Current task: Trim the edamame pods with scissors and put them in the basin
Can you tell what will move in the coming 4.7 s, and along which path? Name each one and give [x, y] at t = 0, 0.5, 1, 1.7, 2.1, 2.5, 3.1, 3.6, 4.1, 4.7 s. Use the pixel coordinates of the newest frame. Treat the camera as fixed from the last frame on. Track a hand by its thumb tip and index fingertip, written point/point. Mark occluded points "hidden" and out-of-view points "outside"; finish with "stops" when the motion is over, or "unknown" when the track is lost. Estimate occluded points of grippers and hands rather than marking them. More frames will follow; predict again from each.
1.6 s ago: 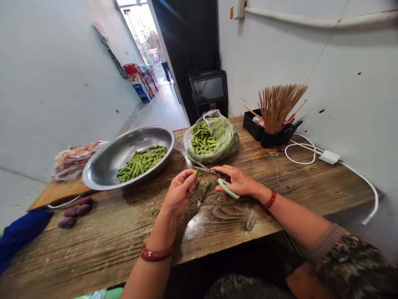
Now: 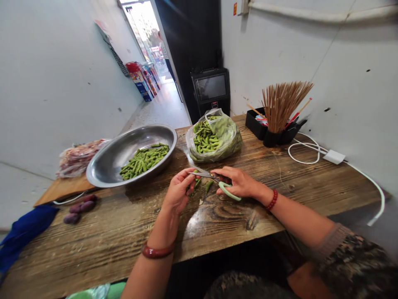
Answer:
scissors with pale green handle: [216, 179] [215, 180] [215, 180] [215, 180] [215, 180] [219, 172] [219, 172] [219, 171] [217, 177] [216, 179]
left hand: [197, 175]/[196, 172] [202, 178]/[199, 175] [202, 178]/[201, 176] [202, 179]/[200, 177] [201, 179]/[200, 178] [195, 173]/[194, 178] [210, 185]/[210, 186] [206, 180]/[202, 180] [201, 175]/[201, 174] [205, 177]/[204, 174]
right hand: [218, 194]/[211, 173] [218, 194]/[211, 172] [219, 194]/[212, 175] [219, 194]/[211, 175] [218, 192]/[212, 176] [219, 184]/[215, 167] [219, 184]/[214, 167] [218, 183]/[215, 167] [218, 191]/[212, 170] [218, 194]/[211, 173]

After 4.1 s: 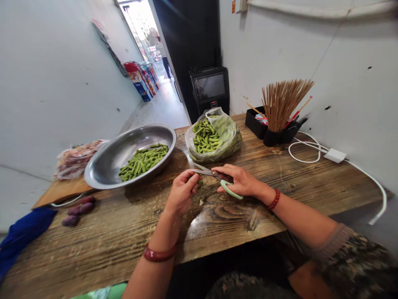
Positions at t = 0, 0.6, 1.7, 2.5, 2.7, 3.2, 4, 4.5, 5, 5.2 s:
small handful of green edamame pods: [195, 179] [194, 179] [188, 179] [194, 177] [193, 177] [182, 179] hidden hidden hidden hidden
small handful of green edamame pods: hidden hidden hidden hidden hidden hidden [197, 180] [198, 177] [194, 178] [190, 175]
left hand: [201, 175]/[201, 174] [205, 178]/[204, 175] [194, 173]/[191, 174] [199, 175]/[196, 178] [197, 174]/[194, 177] [185, 172]/[183, 172] [181, 163]/[183, 164] [194, 178]/[197, 179] [193, 182]/[198, 178] [191, 180]/[195, 173]

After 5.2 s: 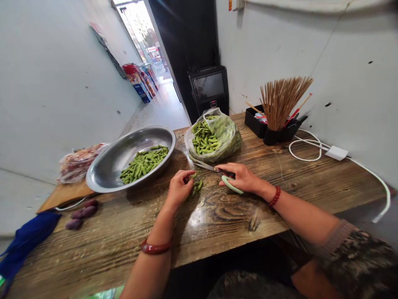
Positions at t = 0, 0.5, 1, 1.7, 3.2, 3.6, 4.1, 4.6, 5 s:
small handful of green edamame pods: [190, 177] [192, 174] [194, 177] [196, 179] [192, 174] [193, 177] [198, 180] [198, 182] [186, 176]
left hand: [192, 181]/[196, 174] [195, 176]/[195, 173] [202, 177]/[201, 175] [202, 177]/[205, 178] [194, 174]/[191, 174] [199, 177]/[196, 175] [204, 178]/[205, 176] [203, 180]/[206, 179] [191, 175]/[190, 174]
right hand: [220, 185]/[215, 169] [219, 189]/[214, 169] [218, 193]/[212, 173] [218, 194]/[212, 174] [219, 190]/[214, 172] [218, 194]/[212, 173] [219, 194]/[212, 173] [218, 193]/[212, 174] [220, 186]/[215, 169]

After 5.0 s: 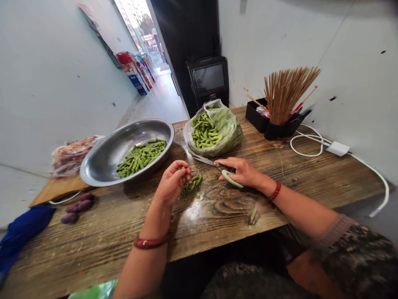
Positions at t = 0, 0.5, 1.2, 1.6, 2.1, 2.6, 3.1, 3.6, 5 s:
scissors with pale green handle: [218, 167] [218, 168] [216, 173] [215, 174] [216, 173] stops
small handful of green edamame pods: [185, 170] [188, 170] [192, 171] [193, 173] [193, 173] [190, 169] [197, 170] [186, 168] [187, 170]
left hand: [190, 170]/[189, 168] [201, 180]/[201, 181] [200, 171]/[200, 170] [204, 174]/[206, 173] [201, 173]/[202, 172] [194, 169]/[192, 168] [201, 172]/[199, 174] [185, 166]/[184, 167] [190, 171]/[190, 174]
right hand: [220, 180]/[215, 164] [220, 181]/[214, 164] [218, 188]/[211, 167] [218, 189]/[211, 169] [218, 186]/[212, 168] [217, 188]/[211, 167] [217, 187]/[211, 168] [217, 185]/[212, 167] [218, 183]/[213, 166]

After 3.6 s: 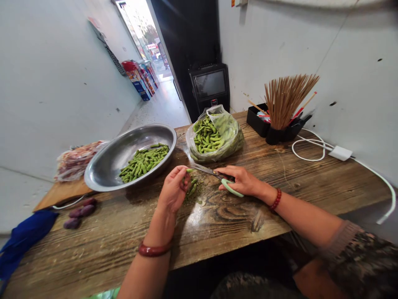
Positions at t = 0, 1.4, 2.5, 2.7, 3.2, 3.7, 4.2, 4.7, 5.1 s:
small handful of green edamame pods: [188, 172] [189, 174] [192, 177] [194, 178] [195, 180] [193, 180] [194, 180] [192, 178] [190, 171]
left hand: [188, 170]/[187, 171] [193, 175]/[193, 178] [202, 177]/[203, 175] [205, 178]/[205, 177] [207, 181]/[208, 178] [205, 180]/[206, 178] [206, 181]/[207, 179] [201, 177]/[201, 178] [192, 171]/[190, 172]

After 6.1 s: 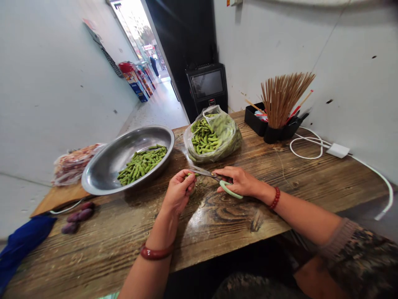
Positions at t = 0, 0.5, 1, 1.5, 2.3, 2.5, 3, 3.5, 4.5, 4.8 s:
small handful of green edamame pods: [188, 177] [182, 184] [182, 181] [183, 178] [187, 180] [190, 181] [190, 182] [188, 178] [191, 178] [188, 177]
left hand: [197, 176]/[194, 176] [189, 175]/[188, 177] [194, 193]/[194, 193] [194, 178]/[191, 180] [201, 181]/[197, 179] [205, 183]/[202, 180] [205, 185]/[203, 182] [201, 181]/[194, 181] [201, 178]/[197, 180] [198, 177]/[194, 177]

